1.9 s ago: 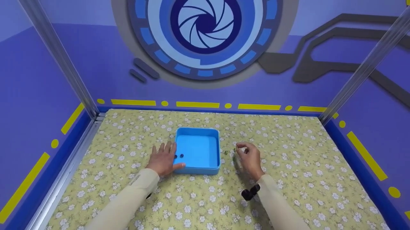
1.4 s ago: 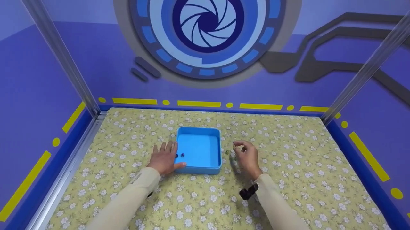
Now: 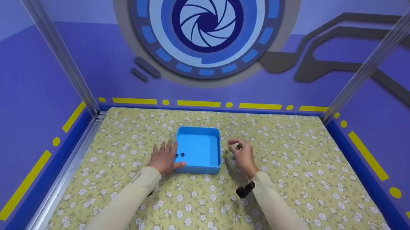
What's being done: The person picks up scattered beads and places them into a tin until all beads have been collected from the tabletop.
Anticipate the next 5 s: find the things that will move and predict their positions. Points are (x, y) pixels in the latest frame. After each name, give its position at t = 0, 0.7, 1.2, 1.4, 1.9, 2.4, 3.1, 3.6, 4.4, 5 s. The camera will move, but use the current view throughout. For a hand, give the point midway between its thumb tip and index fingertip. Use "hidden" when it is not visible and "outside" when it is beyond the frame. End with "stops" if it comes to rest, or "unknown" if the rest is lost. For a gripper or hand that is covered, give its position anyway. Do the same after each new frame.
dark red bead: (229, 146) (224, 145) (221, 145) (220, 145) (218, 145) (216, 145) (196, 134) stops
right hand: (230, 146) (227, 145) (224, 146) (223, 146) (222, 146) (220, 147) (218, 149) (221, 149) (223, 148) (226, 148)

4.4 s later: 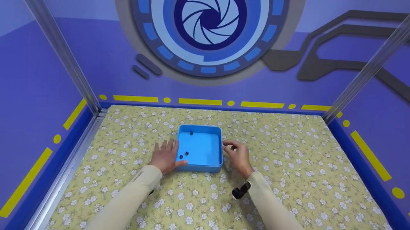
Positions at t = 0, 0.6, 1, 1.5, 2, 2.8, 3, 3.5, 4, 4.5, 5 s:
right hand: (225, 146) (228, 147) (229, 148) (232, 150) (234, 151) (237, 151) (236, 152) (237, 155) stops

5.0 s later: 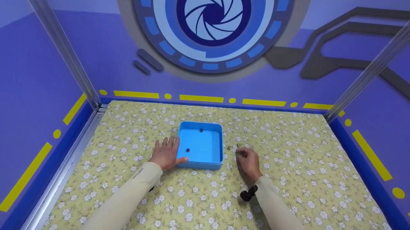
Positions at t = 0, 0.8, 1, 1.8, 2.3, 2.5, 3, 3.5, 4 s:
green glass bead: (237, 153) (236, 151) (234, 151) (229, 148) (227, 147) (225, 147) (221, 148) (217, 148) (208, 157)
right hand: (238, 155) (238, 153) (237, 152) (233, 150) (229, 149) (228, 148) (223, 148) stops

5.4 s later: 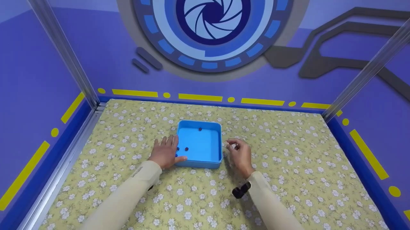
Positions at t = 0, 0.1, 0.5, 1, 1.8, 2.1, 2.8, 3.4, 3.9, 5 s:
right hand: (229, 145) (230, 145) (231, 146) (234, 147) (239, 148) stops

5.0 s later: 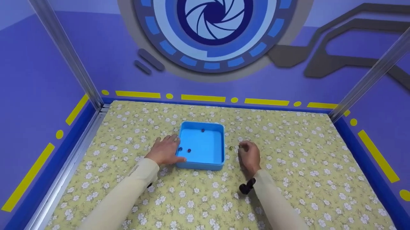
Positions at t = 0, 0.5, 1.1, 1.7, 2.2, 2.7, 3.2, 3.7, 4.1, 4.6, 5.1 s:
green glass bead: (240, 146) (240, 147) (238, 147) (234, 145) (225, 144) (216, 146) (210, 149) (202, 139) stops
right hand: (241, 149) (241, 150) (240, 148) (235, 145) (228, 144) (222, 145) (221, 147) (226, 146) (233, 145) (239, 148) (236, 149)

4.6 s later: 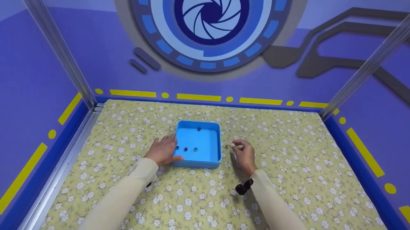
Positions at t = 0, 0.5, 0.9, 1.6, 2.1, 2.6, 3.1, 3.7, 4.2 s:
green glass bead: (227, 146) (227, 146) (227, 146) (227, 146) (227, 146) (226, 145) (225, 143) (220, 143) (215, 145)
right hand: (235, 147) (232, 147) (230, 147) (228, 148) (229, 148) (229, 145) (228, 143) (222, 145) (218, 147)

